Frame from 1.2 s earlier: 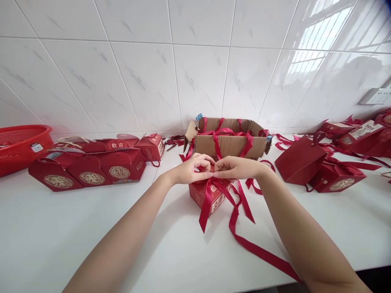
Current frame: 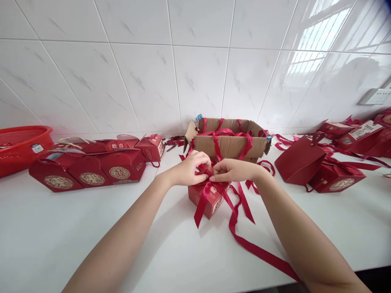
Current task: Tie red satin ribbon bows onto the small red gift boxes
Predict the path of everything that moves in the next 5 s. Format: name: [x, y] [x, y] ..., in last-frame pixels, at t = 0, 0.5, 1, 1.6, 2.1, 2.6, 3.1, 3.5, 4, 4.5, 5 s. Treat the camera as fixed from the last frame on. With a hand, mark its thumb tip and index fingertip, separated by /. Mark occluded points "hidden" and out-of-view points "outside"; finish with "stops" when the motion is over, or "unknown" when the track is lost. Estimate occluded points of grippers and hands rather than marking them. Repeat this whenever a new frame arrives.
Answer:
left hand: [207, 177]/[210, 174] [202, 173]/[207, 171] [209, 174]/[200, 177] [209, 171]/[207, 170] [209, 182]/[201, 180] [211, 176]/[199, 180] [216, 180]/[197, 179] [215, 182]/[196, 180] [213, 174]/[194, 175] [211, 172]/[193, 173] [208, 172]/[194, 175]
right hand: [213, 183]/[227, 178] [211, 181]/[226, 177] [210, 184]/[227, 176] [214, 182]/[227, 177] [219, 184]/[226, 178] [214, 176]/[230, 175] [212, 172]/[229, 177] [212, 173]/[232, 176] [210, 172]/[230, 172] [210, 176]/[230, 172] [209, 179]/[229, 174]

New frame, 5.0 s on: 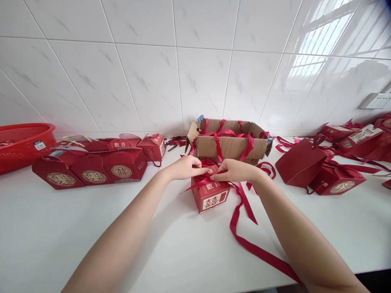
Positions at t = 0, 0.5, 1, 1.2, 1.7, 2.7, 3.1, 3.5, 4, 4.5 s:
left hand: [210, 172]/[196, 174] [210, 167]/[200, 168] [214, 176]/[207, 175] [214, 175]/[206, 174] [214, 173]/[206, 174] [203, 183]/[184, 183] [211, 189]/[191, 187] [197, 166]/[199, 159] [206, 170]/[204, 170] [208, 167]/[203, 169]
right hand: [211, 179]/[230, 174] [211, 166]/[223, 169] [217, 178]/[217, 169] [222, 182]/[232, 179] [219, 192]/[233, 194] [202, 170]/[207, 174] [205, 165]/[208, 169] [217, 169]/[215, 163] [220, 170]/[212, 161] [211, 170]/[216, 170]

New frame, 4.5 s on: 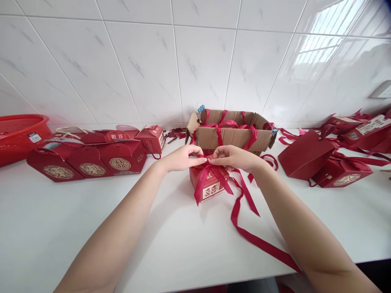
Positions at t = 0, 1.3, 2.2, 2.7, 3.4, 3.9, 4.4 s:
red satin ribbon: [208, 164] [210, 164] [217, 165] [217, 164] [218, 164] [210, 166] [208, 163]
left hand: [209, 160]/[204, 162] [209, 157]/[206, 154] [219, 166]/[213, 167] [213, 168]/[212, 165] [213, 168]/[211, 167] [199, 154]/[204, 150] [203, 159]/[204, 158]
right hand: [212, 163]/[216, 163] [210, 160]/[220, 163] [216, 153]/[225, 158] [216, 152]/[223, 157] [217, 151]/[230, 157] [216, 152]/[228, 157] [210, 165]/[211, 166]

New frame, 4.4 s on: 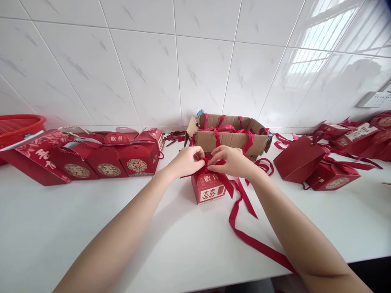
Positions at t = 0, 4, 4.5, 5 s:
small red gift box with cream rectangular label: [208, 183] [313, 159] stops
red satin ribbon: [207, 165] [315, 150] stops
left hand: [203, 161]/[204, 161] [140, 166]/[143, 141] [148, 161]/[137, 150] unknown

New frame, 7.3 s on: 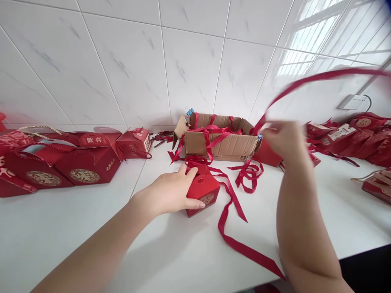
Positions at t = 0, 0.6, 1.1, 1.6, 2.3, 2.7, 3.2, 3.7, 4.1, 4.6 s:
small red gift box with round gold emblem: [202, 193] [199, 194] [193, 190] [193, 190] [195, 191] [194, 191] [192, 192] [189, 195] stops
red satin ribbon: hidden hidden [241, 190] [228, 207] [223, 206] [222, 197] [221, 195] [210, 184] [207, 179] [211, 180]
left hand: [207, 204]/[197, 172] [203, 203]/[196, 171] [199, 200]/[178, 189] [201, 187]/[192, 184] [196, 174]/[196, 178] [196, 173]/[196, 177] [196, 169]/[198, 176] [185, 141]/[189, 145] [192, 148]/[199, 146] [192, 173]/[187, 161]

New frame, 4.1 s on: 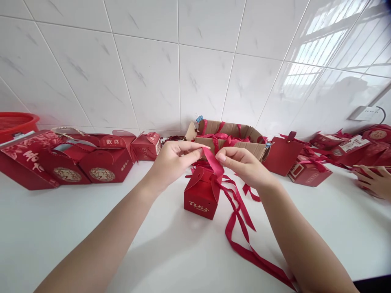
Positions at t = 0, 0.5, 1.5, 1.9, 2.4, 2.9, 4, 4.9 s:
red satin ribbon: [220, 181] [222, 183] [236, 198] [211, 174] [207, 173] [204, 176] [210, 175] [212, 185]
left hand: [207, 151]/[213, 150] [203, 175]/[198, 164] [203, 168]/[196, 176] [171, 132]/[171, 137] [148, 119]/[154, 127] [126, 110]/[129, 114] [201, 91]/[196, 87] [216, 82]/[213, 80]
right hand: [218, 155]/[221, 169] [211, 164]/[216, 173] [199, 172]/[205, 182] [222, 162]/[227, 168] [231, 191]/[238, 194] [242, 185]/[247, 180] [246, 112]/[240, 120] [244, 106]/[241, 110]

